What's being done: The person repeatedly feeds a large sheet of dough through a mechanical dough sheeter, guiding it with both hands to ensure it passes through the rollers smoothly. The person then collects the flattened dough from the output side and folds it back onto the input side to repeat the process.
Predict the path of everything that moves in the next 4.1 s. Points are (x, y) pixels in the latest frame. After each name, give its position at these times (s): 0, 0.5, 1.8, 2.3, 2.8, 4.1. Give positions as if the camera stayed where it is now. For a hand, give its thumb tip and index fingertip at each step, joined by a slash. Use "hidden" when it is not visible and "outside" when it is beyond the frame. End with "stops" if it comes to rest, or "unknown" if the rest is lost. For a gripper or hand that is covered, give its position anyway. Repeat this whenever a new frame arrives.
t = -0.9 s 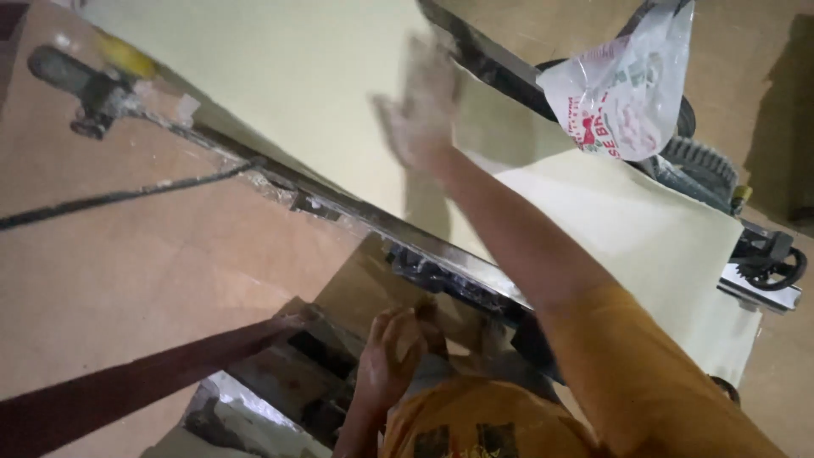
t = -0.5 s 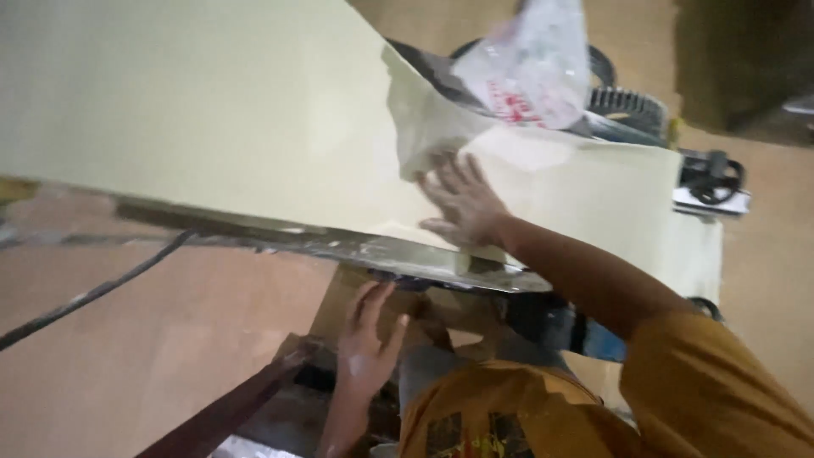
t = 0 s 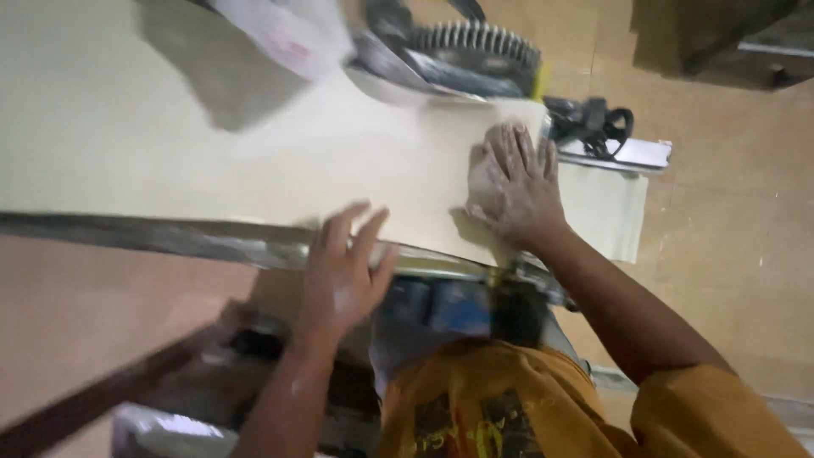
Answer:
large pale dough sheet: (331, 159) (457, 158) (385, 224) (445, 184) (439, 187) (419, 191)
left hand: (392, 247)/(382, 210) (454, 201)/(453, 175) (425, 228)/(410, 199) (425, 221)/(419, 199) (425, 236)/(402, 208) (411, 233)/(392, 211)
right hand: (465, 208)/(483, 142) (575, 201)/(584, 180) (485, 220)/(485, 224) (618, 225)/(634, 230) (599, 208)/(614, 211) (638, 222)/(650, 220)

